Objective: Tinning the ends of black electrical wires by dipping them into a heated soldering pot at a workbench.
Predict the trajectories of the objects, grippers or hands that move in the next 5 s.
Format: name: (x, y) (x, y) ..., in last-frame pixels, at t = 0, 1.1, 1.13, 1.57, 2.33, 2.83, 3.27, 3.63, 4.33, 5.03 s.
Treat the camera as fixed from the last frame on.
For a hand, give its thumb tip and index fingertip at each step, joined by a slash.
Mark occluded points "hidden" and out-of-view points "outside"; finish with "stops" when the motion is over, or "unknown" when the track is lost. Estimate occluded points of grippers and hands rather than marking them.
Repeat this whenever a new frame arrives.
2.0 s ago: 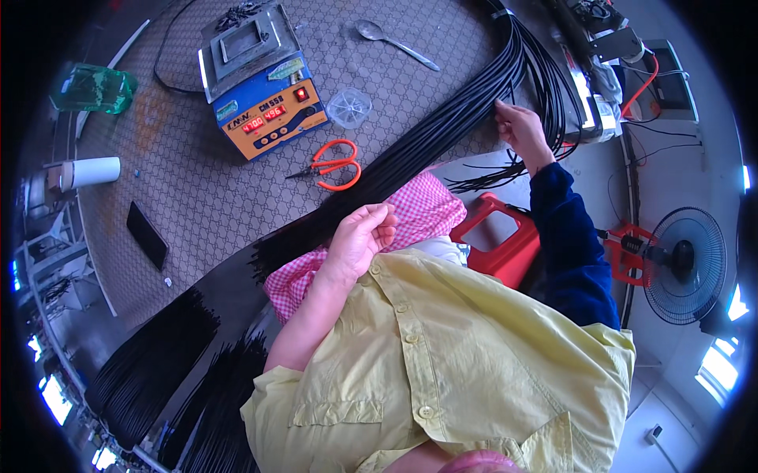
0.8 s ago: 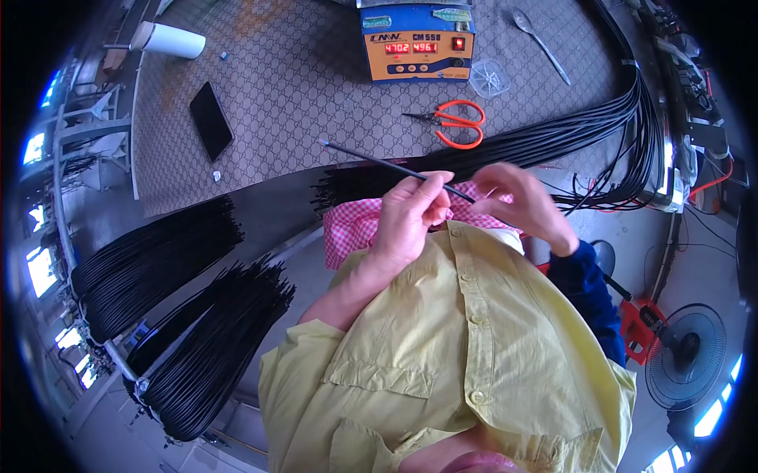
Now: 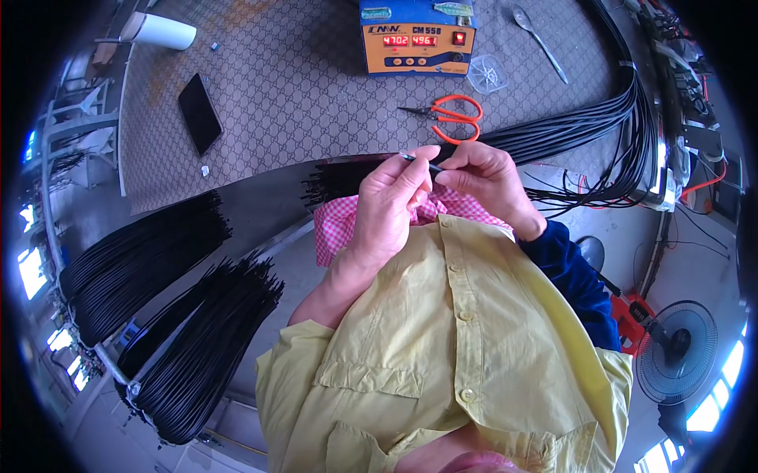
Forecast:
single black electrical wire: (436, 168) (446, 157) (446, 157) (441, 169) (443, 159) (440, 153) stops
left hand: (420, 162)/(436, 155) (400, 135)/(417, 136) (404, 140)/(421, 137) (419, 158)/(422, 153) (422, 149)/(427, 140) (416, 141)/(422, 134) (402, 127)/(417, 139) stops
right hand: (444, 178)/(448, 173) (459, 173)/(460, 176) (460, 172)/(461, 175) (455, 177)/(452, 183) (454, 170)/(456, 172) (449, 162)/(451, 167) stops

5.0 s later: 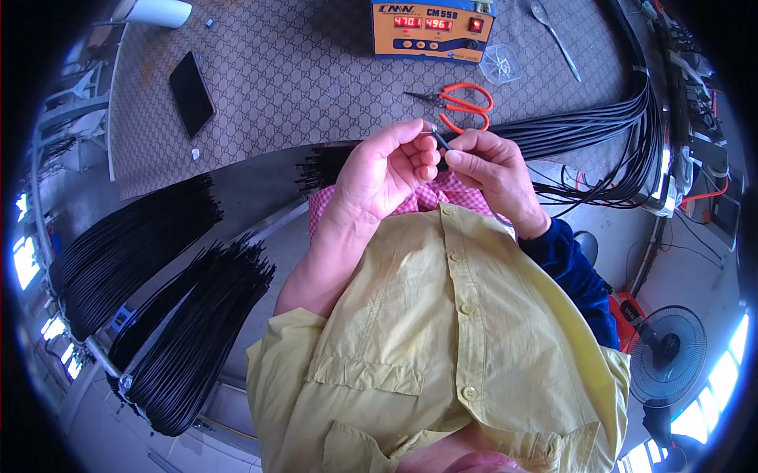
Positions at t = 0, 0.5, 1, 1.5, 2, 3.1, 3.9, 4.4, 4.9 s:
single black electrical wire: (445, 144) (449, 144) (452, 145) (451, 148) (453, 153) (530, 188) (572, 154) (566, 155) (558, 159)
left hand: (406, 118)/(425, 127) (404, 115)/(428, 126) (409, 122)/(431, 128) (407, 121)/(429, 130) (411, 125)/(431, 134) (407, 128)/(425, 129) (404, 143)/(416, 143) (406, 141)/(416, 144) unknown
right hand: (453, 154)/(449, 154) (464, 152)/(453, 145) stops

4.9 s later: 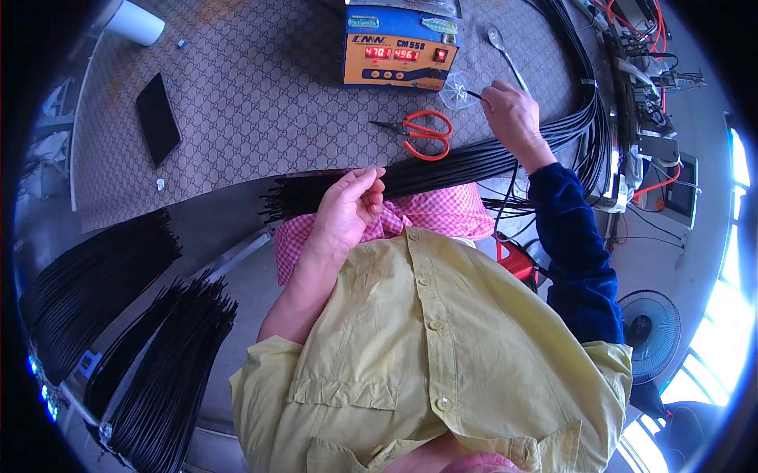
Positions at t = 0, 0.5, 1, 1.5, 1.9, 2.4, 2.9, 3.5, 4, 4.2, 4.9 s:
single black electrical wire: (514, 175) (514, 144) (483, 141) (474, 143) (515, 108) (521, 113) (520, 111) (528, 104) (531, 99) (540, 104) (536, 110)
right hand: (488, 100)/(489, 100) (491, 89)/(490, 84) (461, 92)/(464, 86) (445, 93)/(448, 87) (464, 34)/(463, 23) outside outside outside outside outside outside

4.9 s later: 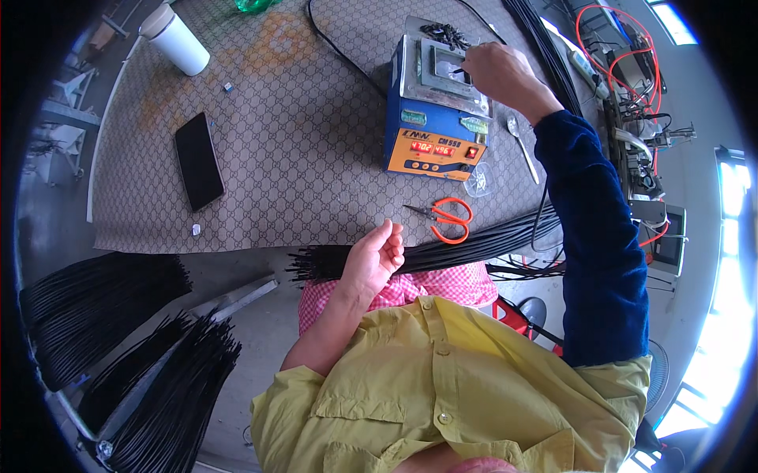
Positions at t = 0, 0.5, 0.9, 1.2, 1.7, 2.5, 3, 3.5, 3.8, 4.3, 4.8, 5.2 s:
single black electrical wire: (542, 199) (544, 197) (501, 201) (503, 210) (506, 223) (498, 235) (497, 235) (496, 248) (496, 259) (486, 259) (492, 250) (492, 247)
right hand: (476, 64)/(476, 65) (478, 67)/(483, 68) (487, 134)/(478, 130) (485, 155)/(480, 146) (474, 171)/(473, 160) (473, 180)/(472, 172) (468, 180)/(469, 171) (462, 184)/(466, 176) (455, 185)/(462, 178) (456, 182)/(458, 178) (472, 181)/(459, 181) (474, 178)/(458, 183)

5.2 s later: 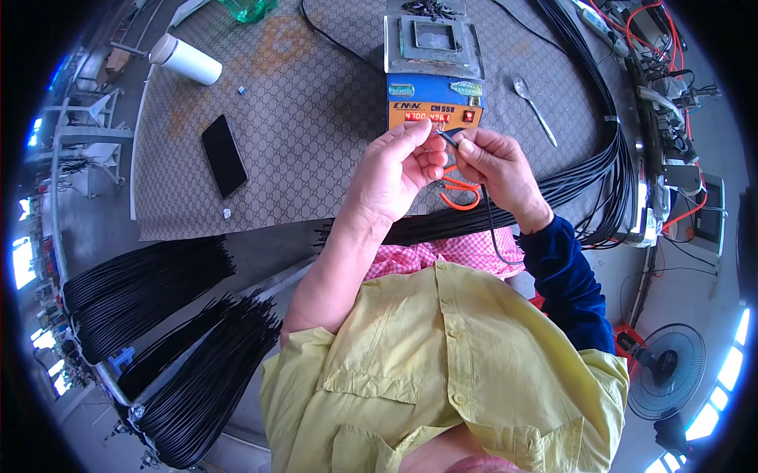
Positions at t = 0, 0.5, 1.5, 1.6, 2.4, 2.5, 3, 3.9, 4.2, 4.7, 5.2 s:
single black electrical wire: (488, 208) (511, 188) (528, 157) (527, 156) (484, 190) (484, 193) (474, 205) (464, 212) (466, 212) (469, 209) (481, 210)
left hand: (418, 120)/(432, 128) (410, 128)/(423, 130) (407, 157)/(415, 158) (406, 157)/(415, 157) (401, 113)/(420, 119) (401, 111)/(418, 122) (401, 124)/(411, 126) (405, 133)/(411, 128) (400, 132)/(410, 130) (414, 134)/(425, 131) (418, 123)/(425, 113)
right hand: (464, 139)/(450, 147) (476, 96)/(472, 96) (458, 43)/(463, 41) (458, 43)/(462, 43) (449, 126)/(450, 126) (446, 130)/(447, 129) (442, 137)/(444, 141) (440, 147)/(437, 144) (440, 150)/(438, 143) (441, 144)/(440, 143) (451, 145)/(449, 145)

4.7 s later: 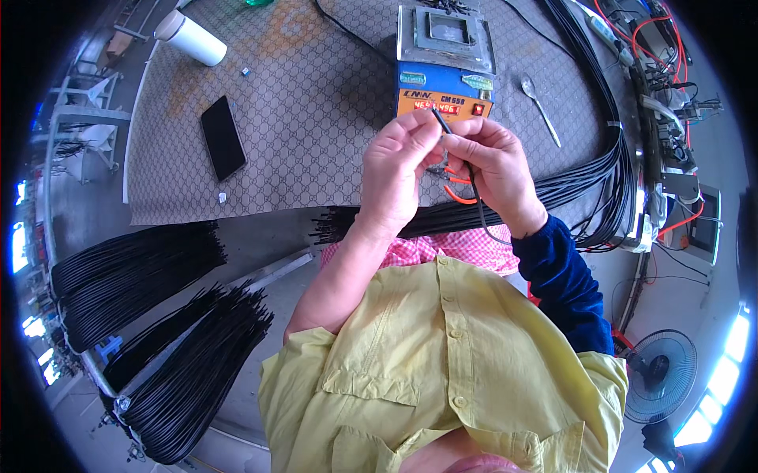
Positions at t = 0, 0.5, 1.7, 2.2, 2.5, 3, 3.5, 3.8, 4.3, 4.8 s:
single black electrical wire: (478, 201) (489, 203) (531, 149) (531, 146) (530, 146) (525, 144) (477, 205) (461, 205) (438, 237) (426, 250)
left hand: (427, 121)/(437, 119) (431, 111)/(437, 102) (417, 140)/(416, 136) (416, 140)/(417, 135) (416, 141)/(418, 138) (417, 142)/(419, 138) (416, 127)/(430, 116) (419, 141)/(431, 131) (412, 173)/(419, 160) (399, 191)/(408, 172)
right hand: (453, 134)/(451, 132) (462, 135)/(460, 136) (488, 59)/(490, 56) (488, 61)/(491, 59) (486, 61)/(491, 59) (482, 60)/(483, 60) (456, 142)/(446, 148) (452, 165)/(440, 174) (466, 174)/(458, 163) (437, 196)/(439, 176)

